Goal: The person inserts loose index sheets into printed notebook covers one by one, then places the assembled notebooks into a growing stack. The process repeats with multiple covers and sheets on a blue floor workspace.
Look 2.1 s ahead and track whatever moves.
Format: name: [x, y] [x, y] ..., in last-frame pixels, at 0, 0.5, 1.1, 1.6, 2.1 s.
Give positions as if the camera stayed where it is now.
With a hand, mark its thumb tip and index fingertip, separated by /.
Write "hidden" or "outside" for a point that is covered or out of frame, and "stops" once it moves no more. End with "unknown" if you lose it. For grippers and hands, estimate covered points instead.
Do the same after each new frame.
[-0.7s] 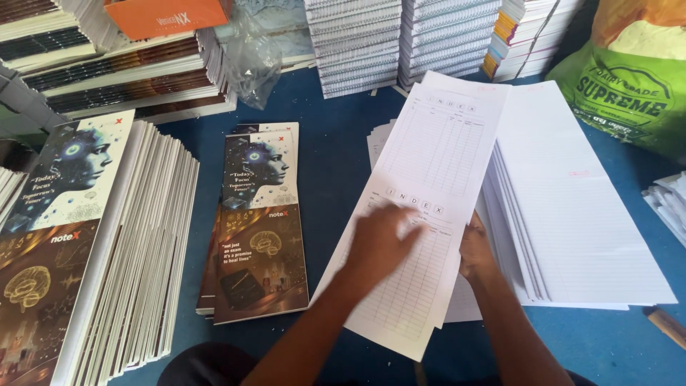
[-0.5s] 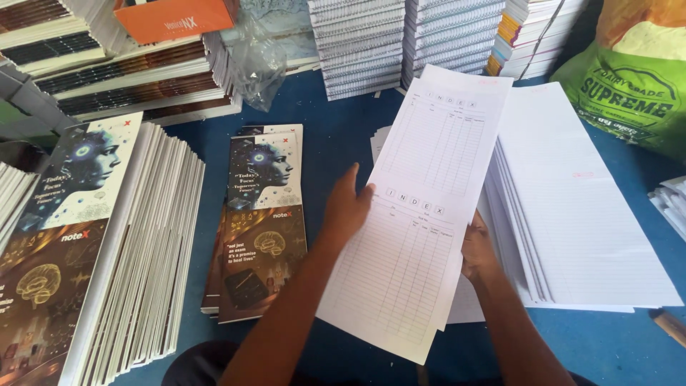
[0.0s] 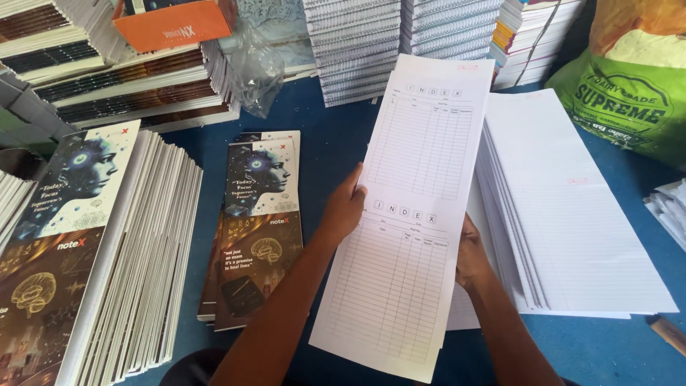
left hand: [363, 186]/[358, 164] [358, 179]/[353, 158] [355, 176]/[349, 153] [356, 173]/[350, 150] [359, 172]/[358, 168]
right hand: [441, 219]/[434, 206] [435, 219]/[426, 213] [430, 226]/[427, 216] [431, 228]/[425, 218] [428, 231]/[423, 218]

